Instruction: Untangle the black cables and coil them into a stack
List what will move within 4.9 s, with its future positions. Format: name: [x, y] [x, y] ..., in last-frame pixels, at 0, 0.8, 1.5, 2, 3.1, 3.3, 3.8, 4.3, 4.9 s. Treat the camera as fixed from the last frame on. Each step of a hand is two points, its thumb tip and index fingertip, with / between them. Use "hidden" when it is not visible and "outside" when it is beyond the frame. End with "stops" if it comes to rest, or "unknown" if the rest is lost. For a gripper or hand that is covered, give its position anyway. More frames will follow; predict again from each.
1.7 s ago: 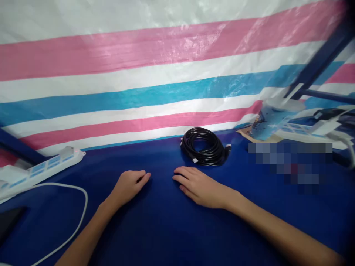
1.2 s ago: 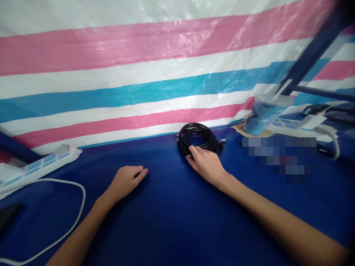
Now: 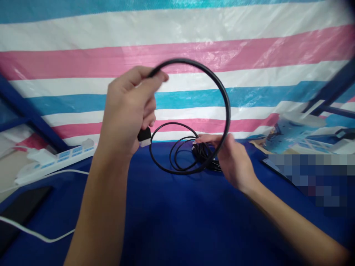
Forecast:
black HDMI cable: [190, 126] [175, 97] [200, 123] [181, 98] [185, 127] [177, 105] [182, 142] [161, 105] [199, 92]
right hand: [225, 135]/[199, 142] [190, 91]/[187, 75] [192, 103]/[189, 85] [206, 88]/[203, 91] [187, 109]/[177, 101] [191, 95]/[193, 98] [189, 118]/[186, 120] [209, 78]/[192, 90] [213, 83]/[214, 84]

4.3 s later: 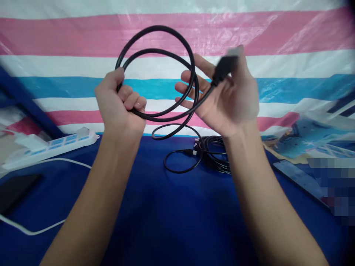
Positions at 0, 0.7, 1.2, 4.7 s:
black HDMI cable: [161, 85] [212, 70] [174, 83] [163, 105]
left hand: [126, 70]/[117, 87] [165, 84]/[183, 103] [161, 65]/[163, 84] [147, 84]/[152, 71]
right hand: [235, 37]/[206, 59] [240, 50]/[242, 49] unknown

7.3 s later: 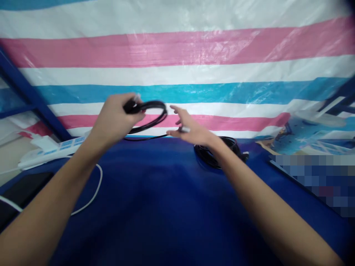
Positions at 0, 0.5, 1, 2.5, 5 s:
black HDMI cable: [145, 117] [125, 153] hidden [122, 153] [122, 153]
long black HDMI cable: hidden hidden hidden [183, 167] [176, 185]
left hand: [143, 116]/[140, 114] [138, 166]/[133, 158] unknown
right hand: [169, 133]/[168, 111] [190, 187]/[180, 177] [189, 186]/[181, 179] [187, 204]/[178, 199] [178, 223]/[164, 218]

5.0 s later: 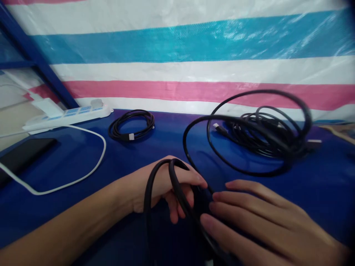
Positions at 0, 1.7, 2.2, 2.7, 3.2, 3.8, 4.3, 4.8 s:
long black HDMI cable: [216, 170] [229, 164] [233, 168] [253, 169] [266, 165] [227, 180] [245, 229] [230, 148]
left hand: [205, 177]/[212, 189] [200, 164]/[194, 130] [226, 175]/[199, 197] [215, 161]/[206, 141] [201, 138]/[204, 141] [219, 155]/[221, 169] [289, 227]/[262, 209] [267, 160]/[256, 148]
right hand: [223, 235]/[199, 223] [252, 170]/[239, 186] unknown

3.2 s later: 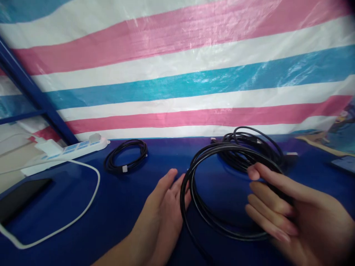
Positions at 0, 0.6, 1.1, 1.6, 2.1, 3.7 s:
long black HDMI cable: [230, 192] [199, 211] [216, 261] [197, 181] [206, 187] [187, 163]
left hand: [178, 171]/[186, 170] [189, 188]/[191, 201] [232, 252]/[219, 237] [217, 191]/[212, 180] [215, 187]/[216, 183] [207, 197]/[149, 190]
right hand: [260, 170]/[257, 181] [208, 190]/[209, 202] [210, 219]/[203, 168] [220, 177]/[216, 167] [209, 189]/[198, 157] [203, 208]/[211, 203]

